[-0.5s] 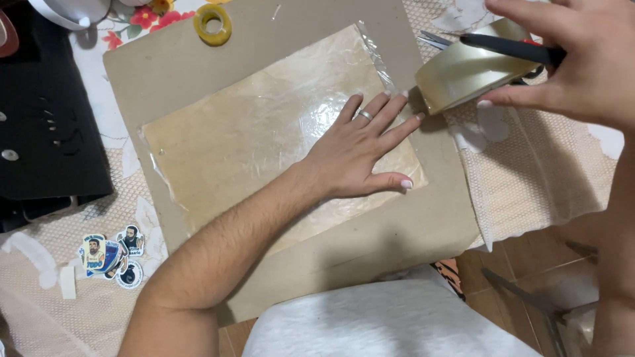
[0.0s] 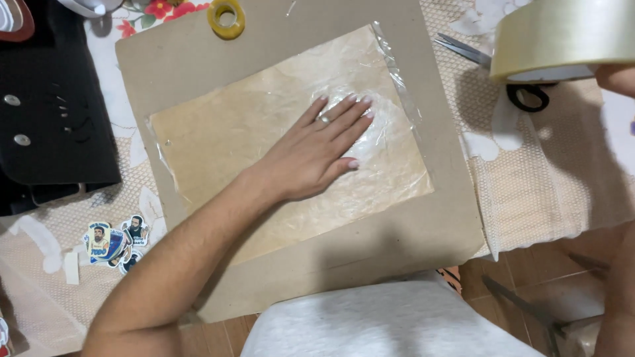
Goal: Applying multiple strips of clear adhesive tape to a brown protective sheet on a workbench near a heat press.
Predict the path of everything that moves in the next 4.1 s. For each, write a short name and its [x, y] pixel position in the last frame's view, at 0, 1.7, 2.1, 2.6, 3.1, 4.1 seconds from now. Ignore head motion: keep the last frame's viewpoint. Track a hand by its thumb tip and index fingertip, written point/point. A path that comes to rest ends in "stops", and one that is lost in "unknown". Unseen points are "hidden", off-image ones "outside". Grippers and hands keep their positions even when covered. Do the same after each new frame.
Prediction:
large roll of clear packing tape: [566, 42] [387, 60] [371, 138] [348, 145] [347, 114] outside
black utility knife: hidden hidden [440, 65] [435, 68] [432, 67] outside
left hand: [361, 164]/[372, 116] [187, 293]/[182, 281] [276, 176]/[284, 131] [292, 176]/[287, 153] [301, 182]/[267, 129] [331, 192]/[306, 138]
right hand: [569, 73]/[570, 30] [405, 69]/[416, 92] [393, 135]/[399, 83] [384, 155]/[390, 87] [374, 136]/[390, 70] [347, 3]/outside

